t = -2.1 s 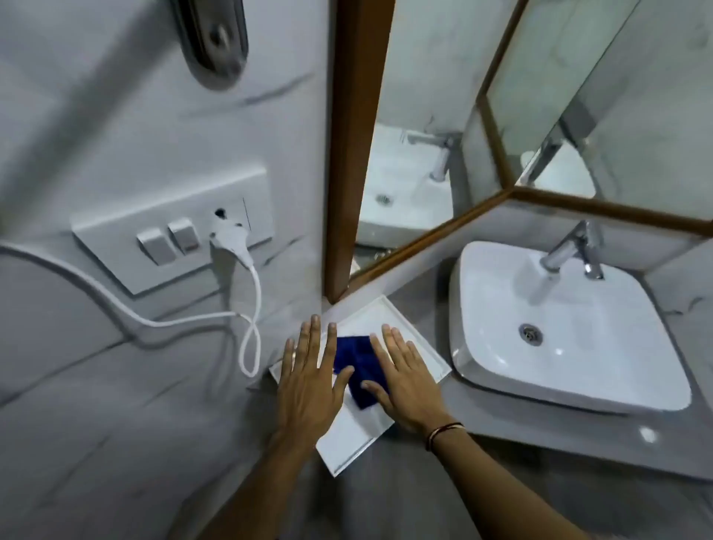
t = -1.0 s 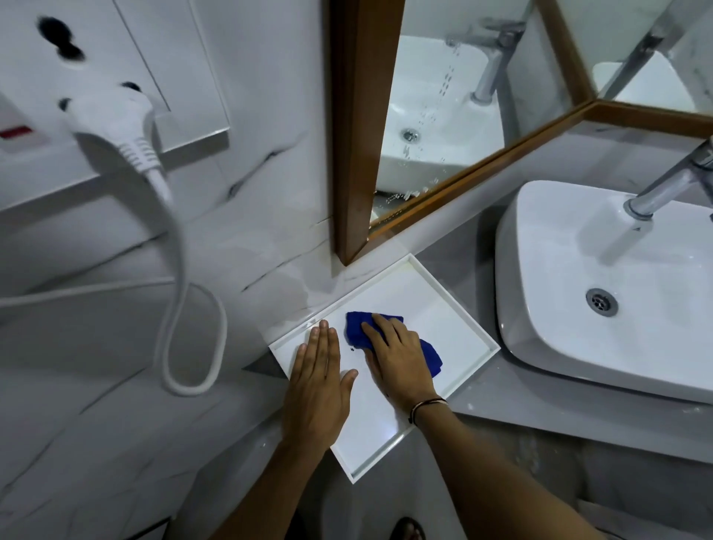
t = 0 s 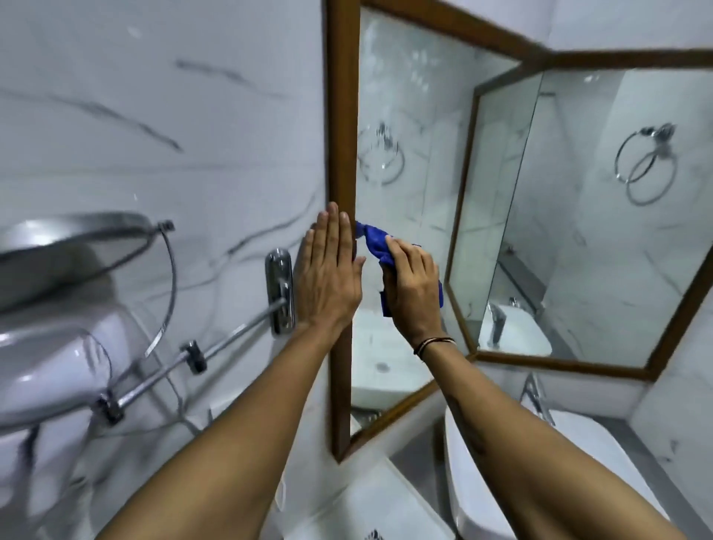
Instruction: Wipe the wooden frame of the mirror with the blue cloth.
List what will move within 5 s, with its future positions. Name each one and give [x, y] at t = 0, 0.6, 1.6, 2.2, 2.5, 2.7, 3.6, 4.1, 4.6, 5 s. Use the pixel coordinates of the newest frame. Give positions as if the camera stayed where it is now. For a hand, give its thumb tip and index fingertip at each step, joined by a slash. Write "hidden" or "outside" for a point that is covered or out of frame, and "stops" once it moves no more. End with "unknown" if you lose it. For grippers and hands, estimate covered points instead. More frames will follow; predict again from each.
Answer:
blue cloth: [394, 265] [431, 60] [381, 99] [380, 70] [380, 64] [405, 59] [381, 67] [378, 56] [370, 209] [372, 196]
left hand: [356, 244]/[335, 205] [347, 3]/outside [331, 6]/outside [335, 6]/outside [334, 10]/outside [327, 10]/outside [330, 5]/outside [334, 8]/outside [335, 91]/[324, 38] [339, 97]/[324, 45]
right hand: [390, 257]/[395, 232] [445, 40]/[453, 37] [363, 100]/[373, 55] [355, 84]/[367, 31] [356, 71]/[368, 24] [416, 28]/[436, 18] [362, 81]/[375, 34] [363, 64]/[374, 21] [358, 201]/[367, 170] [356, 195]/[369, 157]

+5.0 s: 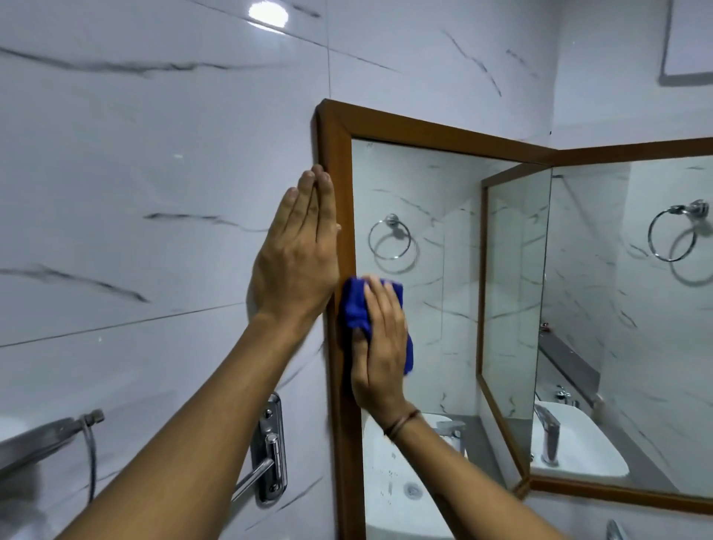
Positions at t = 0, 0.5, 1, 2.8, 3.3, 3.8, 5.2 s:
blue cloth: [377, 322] [379, 380] [379, 395] hidden hidden [384, 475] outside
left hand: [332, 222]/[314, 174] [333, 293]/[316, 253] [335, 297]/[315, 259] unknown
right hand: [358, 319]/[371, 276] [363, 388]/[374, 347] [364, 408]/[377, 368] unknown

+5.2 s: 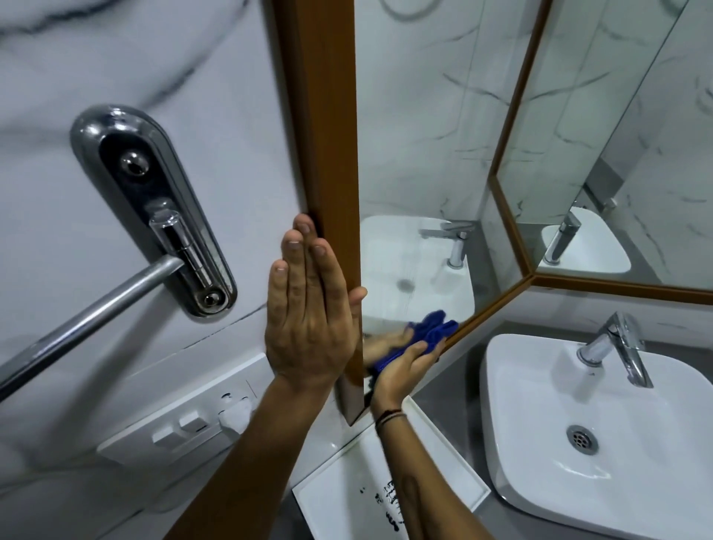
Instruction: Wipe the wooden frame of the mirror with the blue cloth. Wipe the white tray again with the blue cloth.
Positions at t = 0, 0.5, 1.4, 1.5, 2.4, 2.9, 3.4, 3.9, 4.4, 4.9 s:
blue cloth: [414, 346] [406, 352] [392, 324] [394, 302] outside hidden hidden hidden hidden [419, 461]
right hand: [415, 348]/[435, 341] [417, 345]/[438, 337] [358, 342]/[377, 307] [358, 323]/[377, 283] outside unknown

